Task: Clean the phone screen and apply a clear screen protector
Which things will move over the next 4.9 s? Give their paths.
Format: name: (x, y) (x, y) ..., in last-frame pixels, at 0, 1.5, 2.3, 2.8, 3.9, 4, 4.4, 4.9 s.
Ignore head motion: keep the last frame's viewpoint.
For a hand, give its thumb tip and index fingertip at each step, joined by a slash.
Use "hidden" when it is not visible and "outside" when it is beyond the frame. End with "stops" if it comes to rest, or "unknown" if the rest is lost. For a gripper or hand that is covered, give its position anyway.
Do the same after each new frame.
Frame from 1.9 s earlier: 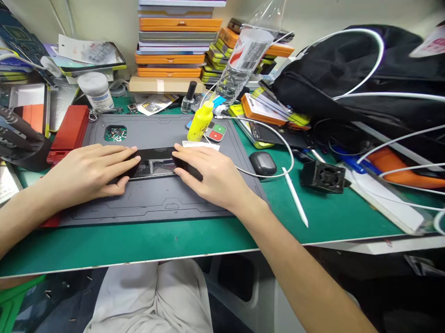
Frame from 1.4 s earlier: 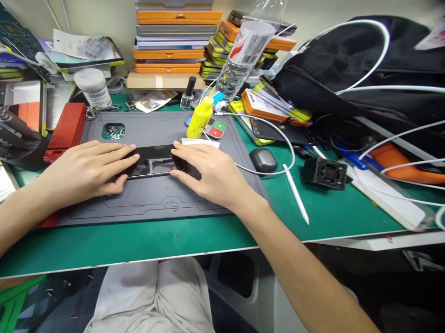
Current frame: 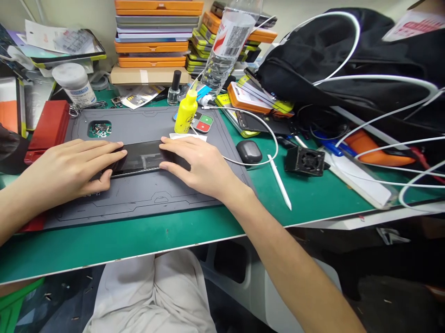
clear screen protector with black rim: (139, 156) (76, 120) (73, 124) (75, 119) (69, 118) (66, 113) (83, 117) (123, 153)
white cleaning wipe: (189, 139) (161, 160) (163, 166) (157, 169) (107, 157) (101, 155) (157, 164) (201, 152)
left hand: (113, 173)/(130, 161) (63, 104)/(79, 101) (68, 111)/(81, 104) (68, 111)/(79, 103) (64, 109)/(71, 98) (63, 109)/(68, 99) (82, 124)/(80, 102) (114, 165)/(120, 140)
right hand: (159, 163)/(154, 151) (161, 160)/(154, 159) (150, 199)/(149, 160) (139, 205)/(140, 163) (81, 196)/(99, 154) (78, 186)/(93, 149) (162, 174)/(141, 165) (204, 137)/(181, 141)

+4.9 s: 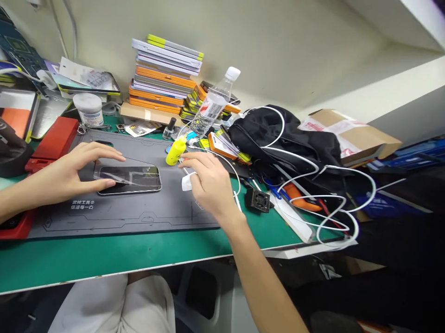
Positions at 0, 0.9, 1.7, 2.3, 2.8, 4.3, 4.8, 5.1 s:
clear screen protector with black rim: (125, 172) (130, 177) (131, 179) (131, 179) (131, 178) (133, 180) (133, 180) (135, 186)
white cleaning wipe: (188, 182) (201, 183) stops
left hand: (117, 182)/(124, 161) (117, 193)/(125, 162) (123, 191)/(125, 163) (122, 196)/(126, 162) stops
right hand: (193, 171)/(174, 170) (153, 188)/(149, 162) (153, 190)/(150, 166) (154, 190)/(151, 167) (154, 190)/(150, 167) (156, 191)/(151, 169) (155, 194)/(151, 163) (155, 199)/(155, 168)

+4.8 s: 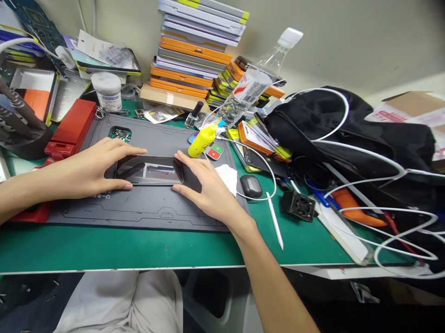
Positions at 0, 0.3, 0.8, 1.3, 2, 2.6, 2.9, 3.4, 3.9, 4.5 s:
left hand: (138, 186)/(146, 153) (137, 187)/(146, 154) (136, 183)/(144, 157) (138, 184)/(144, 157) (130, 185)/(142, 163) (135, 184)/(143, 154) (130, 182)/(143, 151) (135, 184)/(143, 153) (136, 187)/(144, 155) (137, 188)/(147, 156)
right hand: (172, 185)/(169, 151) (172, 192)/(172, 157) (171, 191)/(170, 159) (171, 192)/(170, 158) (168, 186)/(167, 159) (172, 185)/(169, 157) (172, 185)/(168, 157) (171, 187)/(168, 158) (172, 188)/(170, 160) (174, 190)/(172, 162)

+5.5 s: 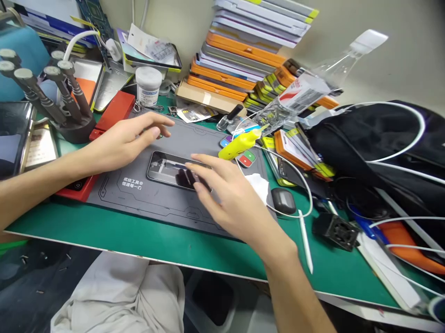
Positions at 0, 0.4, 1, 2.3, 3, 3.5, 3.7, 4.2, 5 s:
white cleaning wipe: (257, 187) (257, 187) (257, 187) (230, 180) (213, 181) (213, 180) (213, 178) (216, 176) (207, 171)
left hand: (162, 131)/(173, 126) (159, 132)/(170, 129) (163, 137)/(170, 134) (164, 135)/(164, 132) (162, 138)/(165, 135) (158, 137)/(163, 133) (159, 137)/(163, 134) stops
right hand: (198, 181)/(181, 167) (184, 171)/(156, 168) (225, 188)/(196, 178) (238, 183)/(223, 182) (215, 183)/(194, 176) (216, 185)/(196, 175) (217, 185)/(200, 172) (216, 182)/(202, 170) (207, 179)/(194, 166)

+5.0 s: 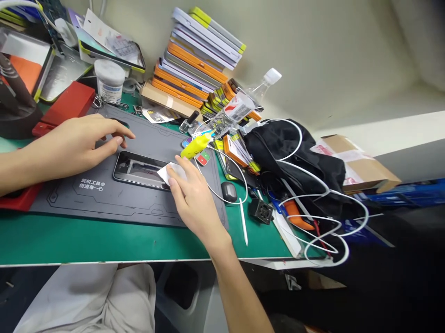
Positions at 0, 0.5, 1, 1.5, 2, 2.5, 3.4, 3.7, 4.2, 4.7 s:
clear screen protector with black rim: (125, 138) (129, 142) (129, 141) (130, 142) (128, 141) (128, 143) (129, 143) (133, 146) (132, 145) (127, 140)
white cleaning wipe: (170, 173) (175, 175) (176, 170) (178, 177) (166, 186) (164, 189) (138, 184) (158, 190) (155, 186) (169, 179)
left hand: (123, 140)/(132, 138) (127, 142)/(134, 141) (126, 142)/(133, 141) (127, 143)/(135, 142) (129, 144)/(134, 141) (131, 142)/(134, 142) (128, 145)/(136, 144) (129, 149)/(139, 148) (127, 148)/(137, 147) (121, 140)/(136, 143)
right hand: (171, 180)/(159, 169) (177, 178)/(166, 165) (175, 181)/(163, 164) (179, 191)/(169, 170) (171, 205)/(160, 177) (169, 202)/(154, 180) (139, 200)/(128, 180) (159, 203)/(141, 179) (154, 200)/(138, 176) (169, 188)/(157, 169)

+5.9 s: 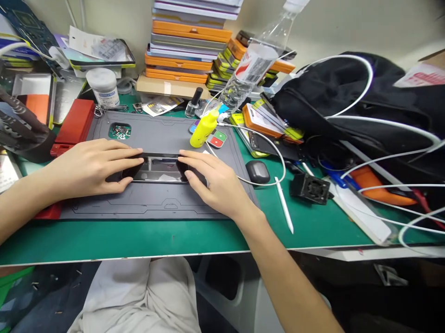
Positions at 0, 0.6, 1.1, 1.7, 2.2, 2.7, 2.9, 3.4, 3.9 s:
clear screen protector with black rim: (157, 166) (157, 164) (160, 162) (158, 162) (155, 157) (115, 102) (116, 90) (113, 90) (119, 95)
white cleaning wipe: hidden (211, 152) (211, 152) (211, 152) (211, 152) (210, 162) (209, 164) (174, 176) (174, 180)
left hand: (132, 177)/(145, 165) (130, 172)/(143, 164) (130, 176)/(145, 163) (130, 174)/(145, 159) (137, 161)/(135, 147) (105, 112)/(123, 104) (97, 104)/(119, 99) (95, 98)/(113, 96) (97, 100)/(117, 100)
right hand: (186, 172)/(172, 162) (179, 175)/(171, 162) (179, 174)/(172, 158) (177, 172)/(170, 159) (183, 159)/(171, 150) (208, 168)/(201, 161) (212, 168)/(203, 172) (170, 192)/(170, 168) (164, 207)/(168, 171)

